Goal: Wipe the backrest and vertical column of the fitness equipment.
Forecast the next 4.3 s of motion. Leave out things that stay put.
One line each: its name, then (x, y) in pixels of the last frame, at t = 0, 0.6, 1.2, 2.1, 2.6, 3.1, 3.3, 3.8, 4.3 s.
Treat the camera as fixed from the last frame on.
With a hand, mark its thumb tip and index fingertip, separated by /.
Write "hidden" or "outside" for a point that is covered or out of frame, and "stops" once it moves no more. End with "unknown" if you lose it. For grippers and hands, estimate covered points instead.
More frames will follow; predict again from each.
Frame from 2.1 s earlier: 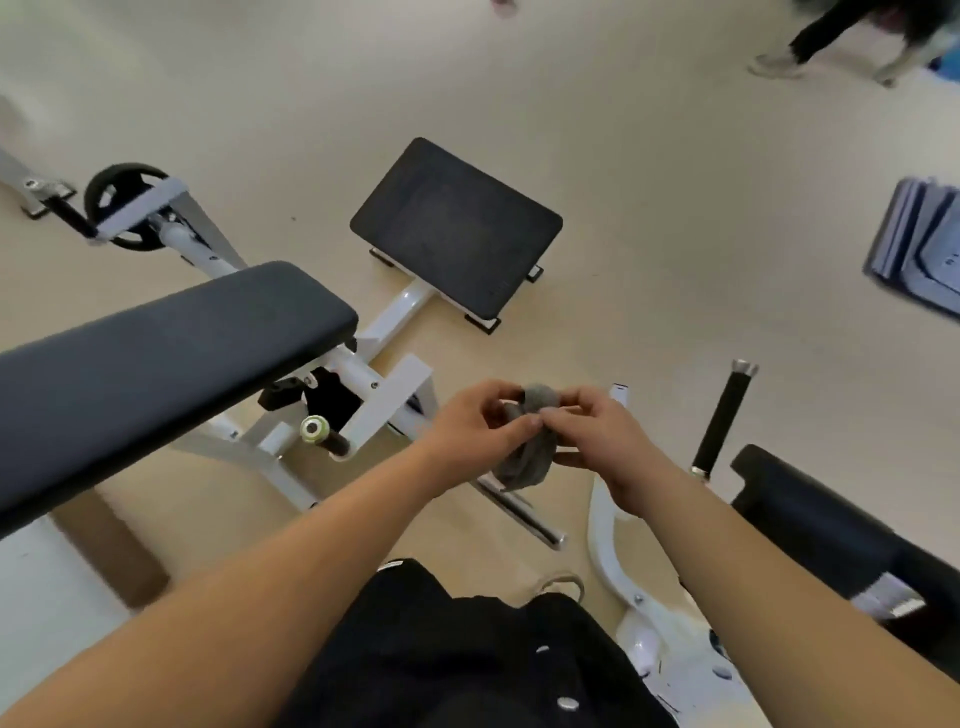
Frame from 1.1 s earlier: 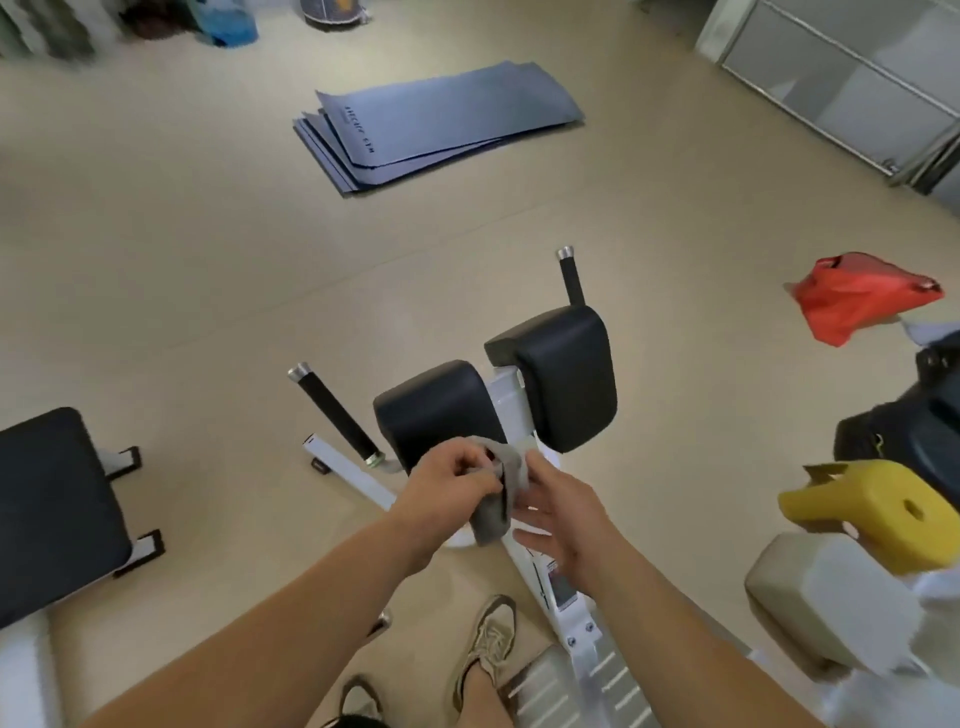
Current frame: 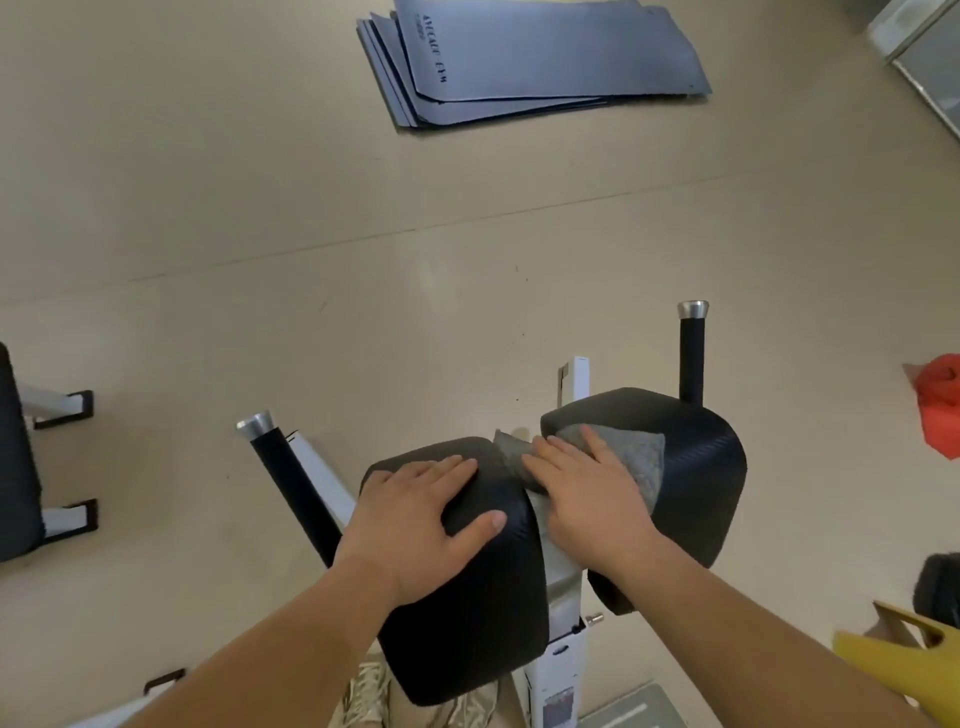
gray cleaning cloth: (593, 458) (550, 499) (566, 519) (556, 515) (555, 519) (554, 523) (557, 533) (562, 540) (564, 528)
left hand: (500, 511)/(475, 452) (497, 512)/(467, 452) (496, 512)/(466, 451) (496, 515)/(467, 454) (494, 514)/(465, 453) (495, 514)/(467, 453) (494, 515)/(466, 454) (495, 514)/(464, 458) (500, 523)/(486, 473)
right hand: (540, 494)/(520, 454) (550, 510)/(522, 470) (559, 547)/(501, 474) (585, 573)/(519, 488) (555, 547)/(521, 484) (554, 543)/(528, 487) (542, 527)/(519, 479) (585, 648)/(563, 567) (550, 580)/(565, 524)

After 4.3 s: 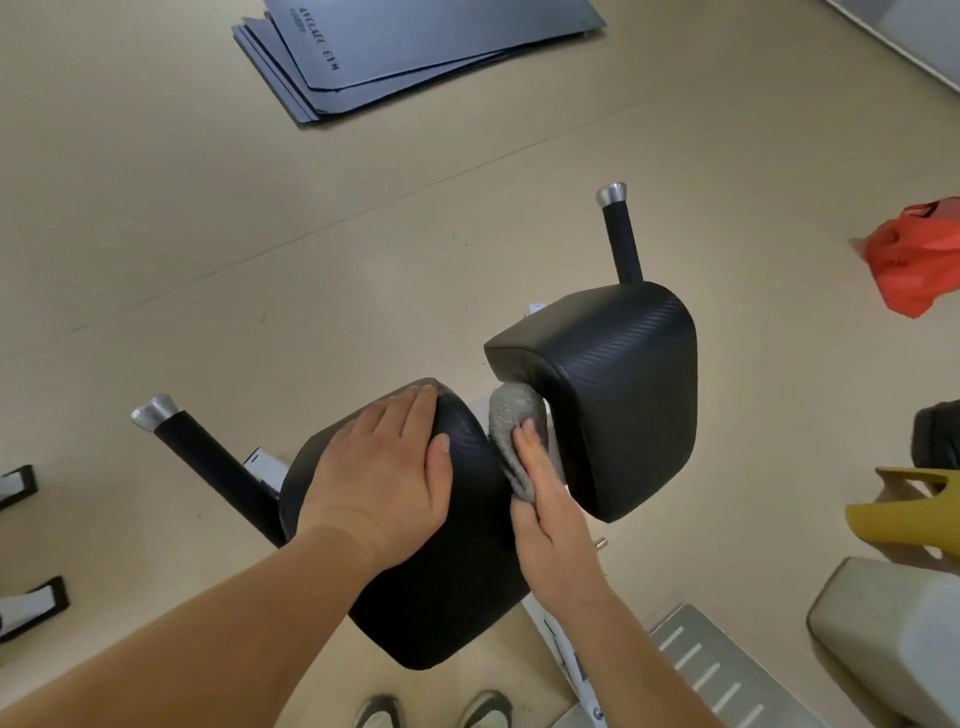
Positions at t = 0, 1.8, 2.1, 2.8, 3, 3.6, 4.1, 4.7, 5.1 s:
gray cleaning cloth: (519, 432) hidden (550, 477) (539, 528) (519, 657) (565, 527) (561, 539) (567, 544) (673, 645)
left hand: (439, 435)/(422, 396) (442, 432)/(424, 397) (442, 431)/(424, 394) (444, 430)/(428, 396) (444, 430)/(429, 393) (506, 561)/(505, 500) (531, 570)/(517, 497) (521, 560)/(513, 496) (522, 559)/(517, 491)

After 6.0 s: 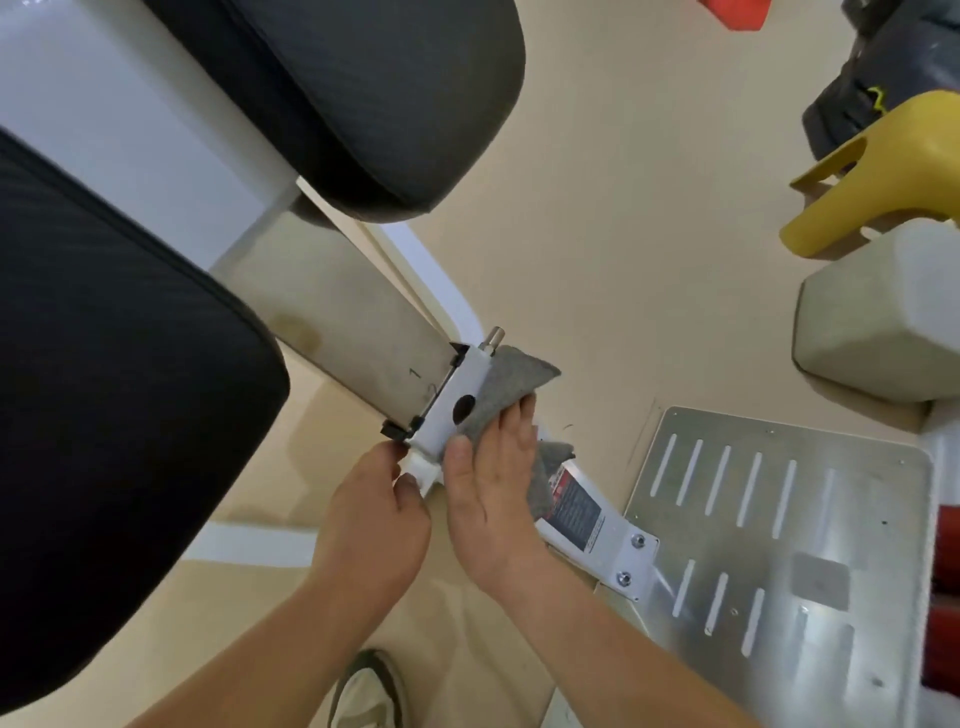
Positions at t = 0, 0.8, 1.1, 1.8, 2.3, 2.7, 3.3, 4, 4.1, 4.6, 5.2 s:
gray cleaning cloth: (514, 413) (519, 453) (523, 447) (587, 527) (606, 533) (574, 528) (569, 494) (561, 460) (547, 451) (555, 494) (481, 540)
left hand: (402, 471)/(424, 456) (427, 456)/(431, 450) (433, 464)/(436, 479) (459, 490)/(465, 476) (490, 504)/(492, 487) (486, 497)/(490, 490) (428, 466)/(412, 512) (420, 463)/(419, 503) (421, 461)/(426, 491) (440, 468)/(450, 491) (405, 503)/(424, 494)
right hand: (462, 431)/(502, 374) (475, 475)/(488, 421) (478, 467)/(473, 401) (559, 535)/(579, 487) (588, 525)/(602, 488) (555, 532)/(562, 481) (529, 476)/(535, 415) (513, 425)/(501, 390) (492, 461)/(518, 392) (500, 507)/(519, 433) (568, 516)/(527, 498)

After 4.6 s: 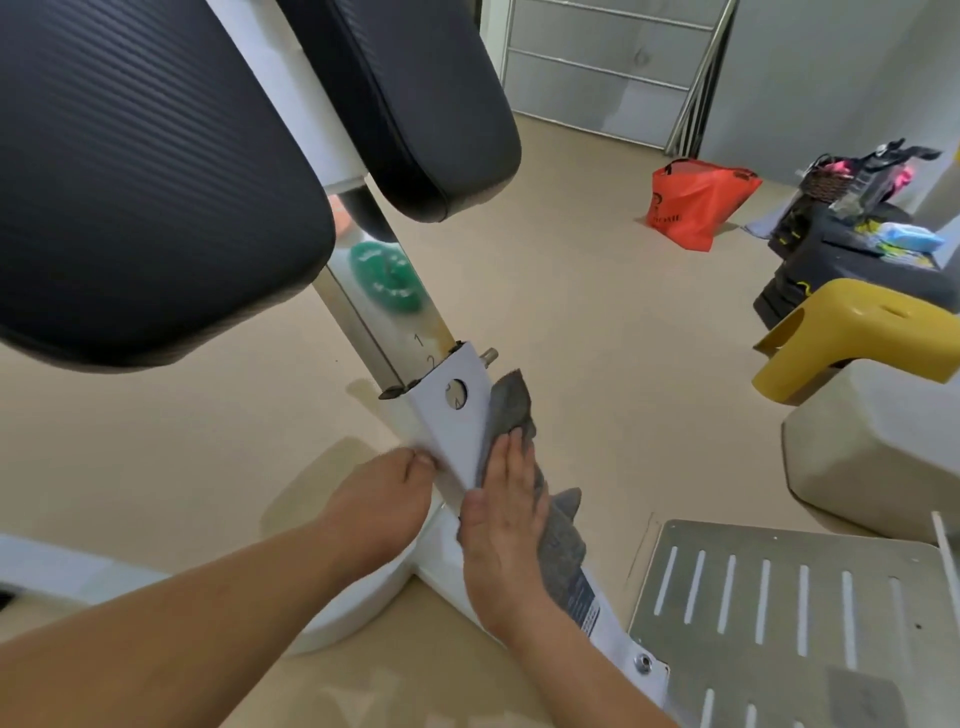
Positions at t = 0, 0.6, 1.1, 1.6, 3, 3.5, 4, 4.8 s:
gray cleaning cloth: (534, 488) (455, 509) (433, 438) (421, 451) (438, 482) (536, 594) (547, 666) (596, 721)
left hand: (423, 450)/(429, 481) (384, 474)/(404, 472) (426, 428)/(418, 417) (413, 438)/(379, 441) (475, 465)/(395, 444) (552, 588)/(484, 574) (590, 655)/(524, 645) (637, 727)/(640, 713)
right hand: (478, 485)/(502, 432) (541, 455)/(504, 455) (489, 473)/(475, 438) (499, 508)/(492, 460) (534, 544)/(539, 499) (601, 615)/(600, 577) (623, 646)/(622, 607) (654, 651)/(643, 622)

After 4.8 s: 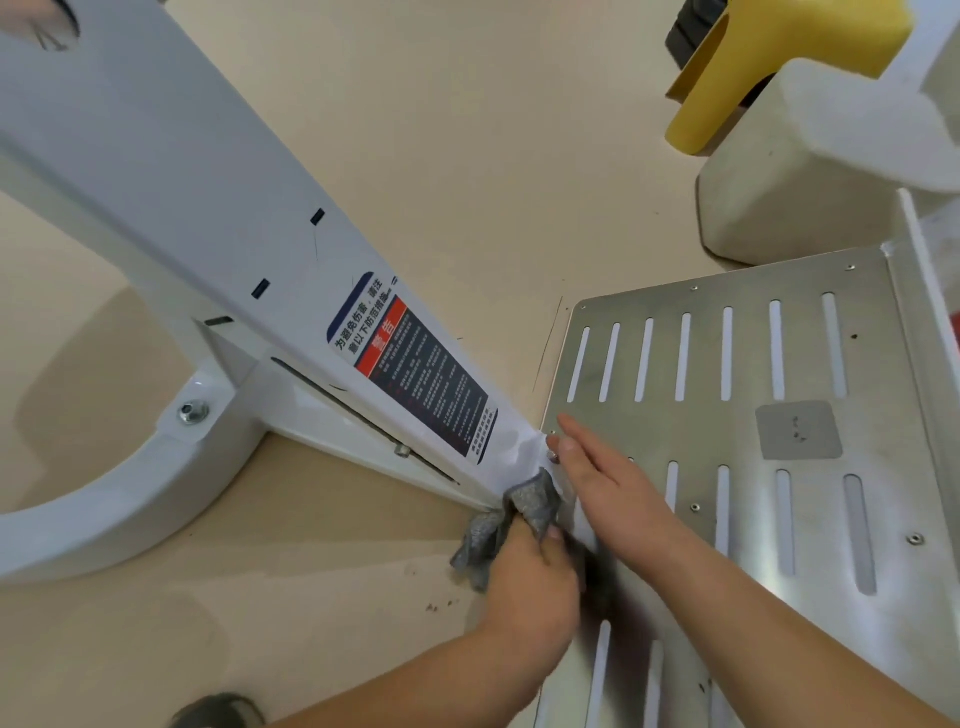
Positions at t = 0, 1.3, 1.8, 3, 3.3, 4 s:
gray cleaning cloth: (507, 528) (572, 449) (556, 489) (730, 374) (707, 398) (786, 304)
left hand: (552, 522)/(556, 505) (546, 490)/(534, 418) (516, 506)/(528, 429) (776, 473)/(866, 462) (795, 447)/(812, 421) (836, 370)/(823, 299)
right hand: (565, 440)/(554, 412) (536, 484)/(540, 429) (554, 489)/(546, 479) (901, 286)/(936, 239) (898, 301)/(935, 242) (915, 285)/(927, 240)

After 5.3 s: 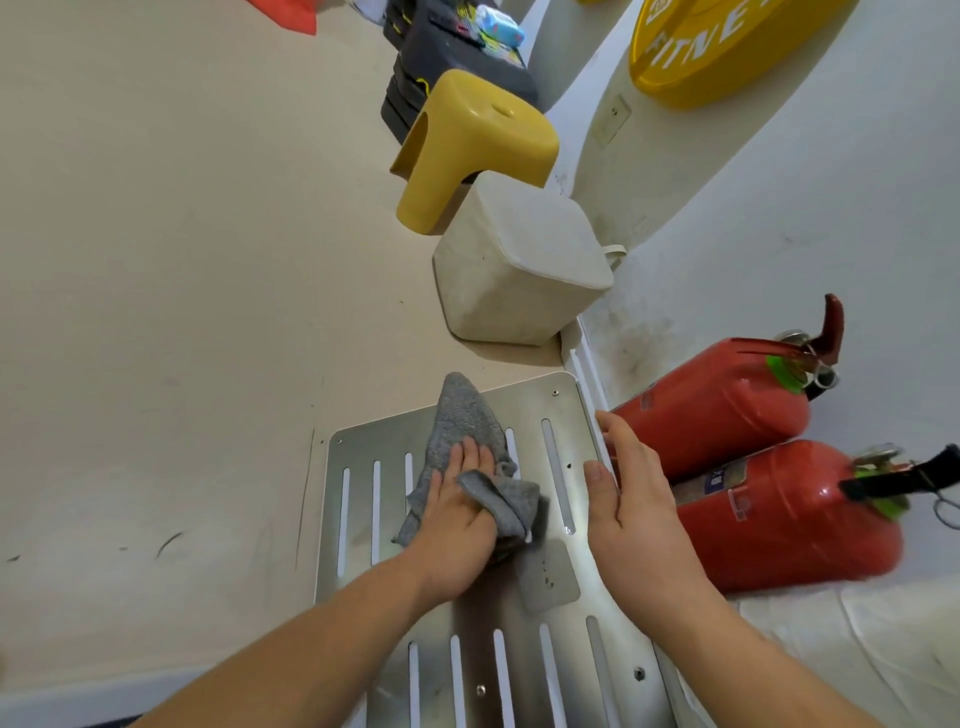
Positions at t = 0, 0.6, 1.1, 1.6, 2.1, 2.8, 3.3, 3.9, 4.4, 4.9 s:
gray cleaning cloth: (468, 470) (502, 502) (483, 458) (403, 478) (391, 544) (366, 528) (354, 549) (509, 639) outside outside
left hand: (498, 489)/(487, 438) (543, 517)/(509, 450) (562, 480)/(511, 403) (476, 478)/(419, 425) (463, 529)/(405, 486) (438, 517)/(374, 475) (432, 516)/(354, 493) (575, 677)/(518, 587) outside/(566, 701) outside
right hand: (593, 462)/(595, 410) (594, 464)/(598, 413) (595, 464)/(594, 411) (596, 463)/(596, 410) (595, 463)/(598, 409) (595, 462)/(599, 411) (592, 462)/(595, 411) (597, 458)/(599, 410) (677, 699)/(656, 605) outside/(673, 647)

